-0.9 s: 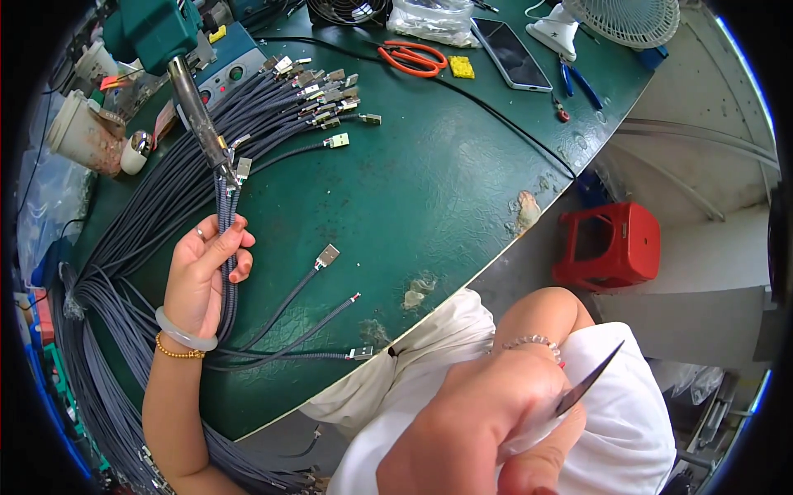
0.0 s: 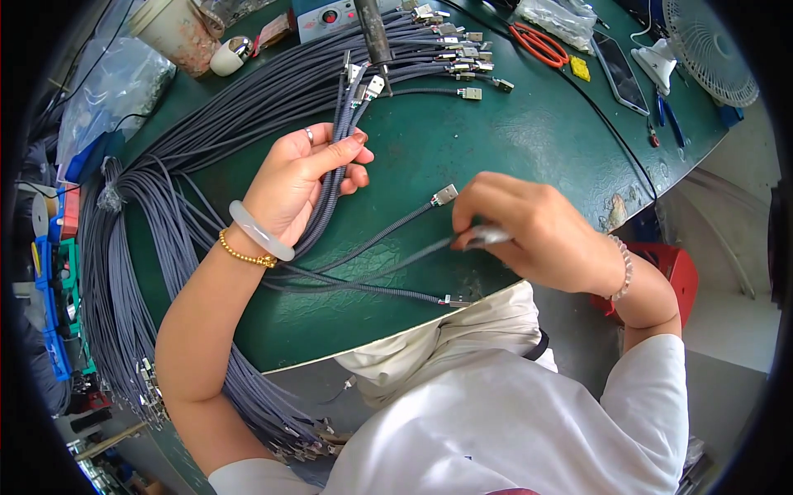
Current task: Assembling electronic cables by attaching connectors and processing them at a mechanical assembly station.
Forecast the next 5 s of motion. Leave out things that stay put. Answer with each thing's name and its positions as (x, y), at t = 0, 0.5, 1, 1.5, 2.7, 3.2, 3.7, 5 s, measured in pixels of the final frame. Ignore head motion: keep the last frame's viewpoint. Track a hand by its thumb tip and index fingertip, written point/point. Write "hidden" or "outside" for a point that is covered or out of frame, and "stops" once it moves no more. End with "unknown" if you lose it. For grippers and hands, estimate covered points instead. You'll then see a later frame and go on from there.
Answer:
small bunch of gray cables: (335, 167) (323, 148) (354, 109) (359, 93) (306, 102) (303, 99) (327, 91) (323, 91)
white-handled pointed blade tool: (489, 235) (450, 66) (442, 22) (463, 39) (384, 93) (401, 59) (418, 29) (437, 26)
gray cable with stripped end: (394, 267) (345, 147) (362, 105) hidden hidden hidden hidden hidden
gray cable with USB connector: hidden hidden hidden (379, 134) (341, 141) (339, 141) (357, 142) (396, 229)
left hand: (357, 139)/(362, 142) (353, 119)/(357, 129) (391, 117)/(384, 99) (381, 88)/(380, 90) (335, 94)/(342, 103) (336, 91)/(346, 102) (361, 84)/(365, 96) (352, 85)/(354, 82)
right hand: (472, 239)/(467, 220) (402, 71)/(399, 83) (397, 42)/(399, 34) (425, 56)/(414, 36) (368, 97)/(373, 131) (394, 48)/(398, 98) (381, 49)/(385, 65) (389, 46)/(391, 47)

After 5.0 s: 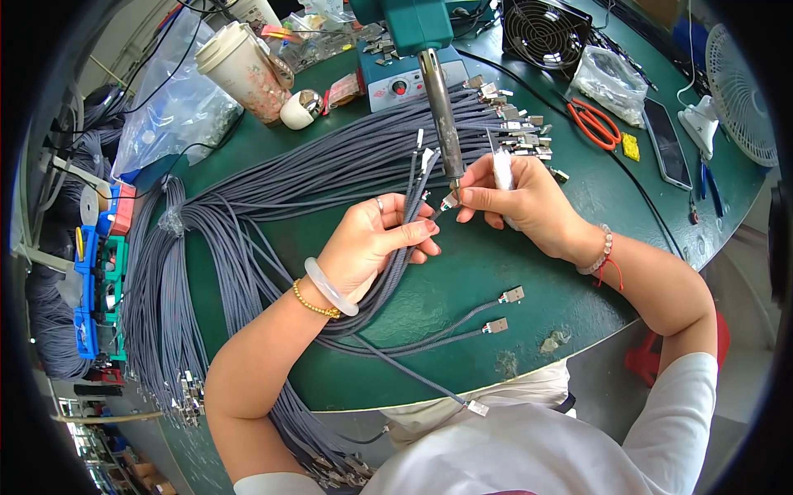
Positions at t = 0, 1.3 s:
small bunch of gray cables: (406, 223) (391, 231)
gray cable with USB connector: (411, 247) (414, 264)
left hand: (431, 226)/(431, 213) (408, 224)/(416, 208)

